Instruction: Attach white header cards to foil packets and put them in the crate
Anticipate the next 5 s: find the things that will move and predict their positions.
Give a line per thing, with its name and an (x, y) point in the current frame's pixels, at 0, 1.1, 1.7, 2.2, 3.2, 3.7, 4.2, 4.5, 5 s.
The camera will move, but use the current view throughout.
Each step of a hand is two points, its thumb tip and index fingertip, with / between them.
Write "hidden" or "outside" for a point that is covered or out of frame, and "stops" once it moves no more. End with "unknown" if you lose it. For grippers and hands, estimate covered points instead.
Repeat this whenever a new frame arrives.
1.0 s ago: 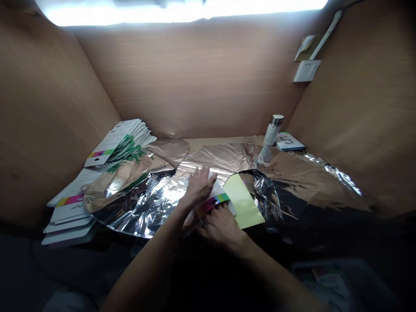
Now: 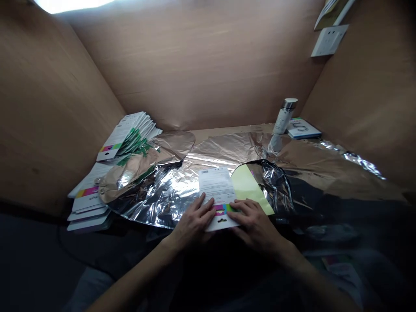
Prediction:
white header card sleeve with colourful stripe: (218, 196) (212, 182) (213, 182) (213, 184) hidden (335, 127) (304, 124) stops
silver foil balloon: (224, 154) (224, 154) (224, 154) (224, 154) (224, 154) (224, 154) (224, 154) (304, 157) (354, 178)
left hand: (217, 233)/(218, 214) (206, 191)/(209, 186) (204, 195)/(209, 185) (205, 197)/(209, 186) unknown
right hand: (231, 225)/(226, 214) (263, 194)/(254, 194) (270, 203)/(262, 203) (268, 194)/(266, 196) (220, 173)/(226, 171) (338, 131)/(332, 139) (337, 134)/(330, 139) (404, 178)/(388, 181) (388, 190)/(395, 168)

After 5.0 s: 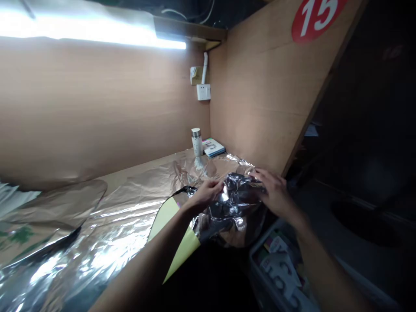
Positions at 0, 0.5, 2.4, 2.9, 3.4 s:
silver foil balloon: (221, 195) (184, 170) (132, 216) (152, 236) (132, 253)
right hand: (253, 187)/(251, 171) (196, 177)/(197, 170) (163, 159)/(166, 159) unknown

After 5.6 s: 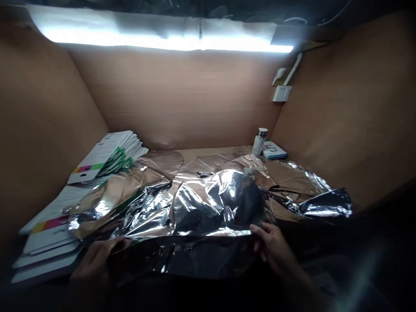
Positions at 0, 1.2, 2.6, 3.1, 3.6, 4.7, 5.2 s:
silver foil balloon: (202, 217) (202, 223) (192, 232) (216, 229) (224, 198) (218, 193) (214, 196)
left hand: (124, 249)/(126, 239) (168, 208)/(161, 217) unknown
right hand: (249, 225)/(252, 234) (238, 228)/(235, 211) (233, 264)/(223, 251) (259, 254)/(249, 254) unknown

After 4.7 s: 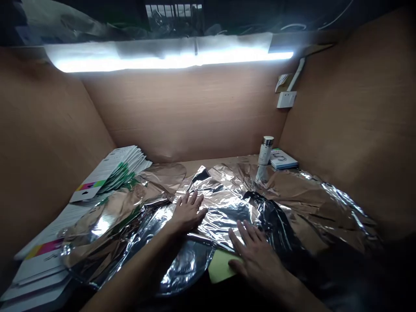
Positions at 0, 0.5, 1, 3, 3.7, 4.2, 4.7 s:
silver foil balloon: (221, 211) (215, 216) (218, 217) (220, 203) (207, 197) (212, 235) (205, 221)
left hand: (206, 210)/(203, 196) (189, 227)/(194, 210) (199, 245)/(202, 217) (202, 226)/(205, 207) (190, 175)/(201, 174) (197, 266)/(205, 226) (188, 231)/(191, 246)
right hand: (230, 263)/(226, 231) (247, 255)/(233, 235) (251, 267)/(235, 247) (246, 226)/(241, 225) (203, 250)/(195, 221) (252, 274)/(229, 234) (228, 250)/(222, 235)

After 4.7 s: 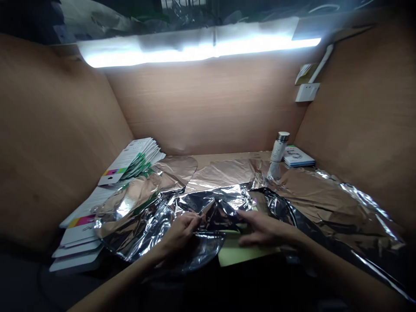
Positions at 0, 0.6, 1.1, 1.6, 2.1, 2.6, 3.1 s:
silver foil balloon: (216, 210) (214, 206) (215, 205) (223, 197) (228, 215) (236, 246) (254, 273)
left hand: (200, 217)/(202, 231) (202, 217)/(211, 208) (198, 207)/(195, 216) (213, 201)/(213, 190) (230, 224)/(230, 213) (234, 222)/(237, 222) (224, 227)/(227, 232)
right hand: (238, 238)/(232, 223) (226, 234)/(210, 226) (241, 208)/(242, 211) (240, 202)/(236, 198) (250, 186)/(247, 186) (243, 217)/(238, 216) (252, 218)/(251, 221)

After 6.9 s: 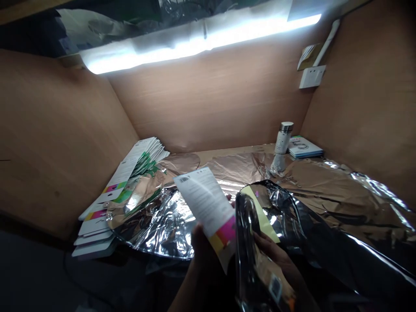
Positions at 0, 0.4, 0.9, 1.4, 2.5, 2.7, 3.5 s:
silver foil balloon: hidden (244, 268) (240, 262) (219, 239) hidden hidden hidden
white header card sleeve with colourful stripe: (207, 206) (205, 200) (199, 202) (208, 200) (213, 217) (210, 213) (207, 211)
left hand: (202, 222)/(221, 203) (189, 210)/(214, 190) (192, 219)/(215, 193) (194, 207)/(222, 195) (216, 252)/(219, 211) (212, 241)/(217, 213) (210, 228)/(216, 223)

